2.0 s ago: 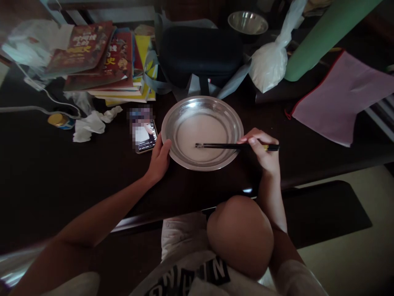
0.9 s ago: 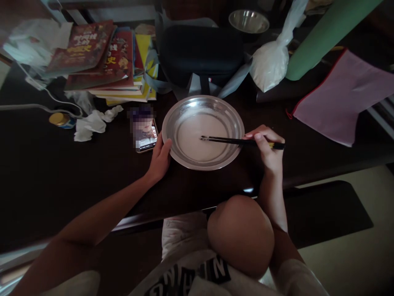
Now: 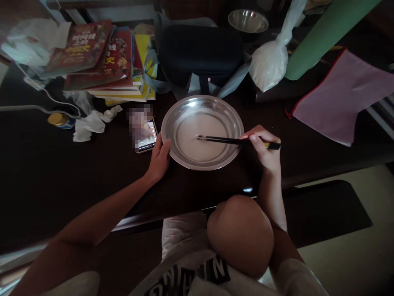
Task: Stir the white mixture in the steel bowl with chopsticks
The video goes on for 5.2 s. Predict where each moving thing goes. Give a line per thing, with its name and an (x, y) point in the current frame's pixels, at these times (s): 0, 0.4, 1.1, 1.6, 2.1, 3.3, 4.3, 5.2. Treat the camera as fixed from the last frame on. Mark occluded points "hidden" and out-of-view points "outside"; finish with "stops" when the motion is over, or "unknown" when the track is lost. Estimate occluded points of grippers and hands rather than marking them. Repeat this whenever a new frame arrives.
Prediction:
pair of black chopsticks: (239, 141) (246, 143) (247, 147) (240, 141) (242, 147) (247, 143) (247, 144) (242, 140)

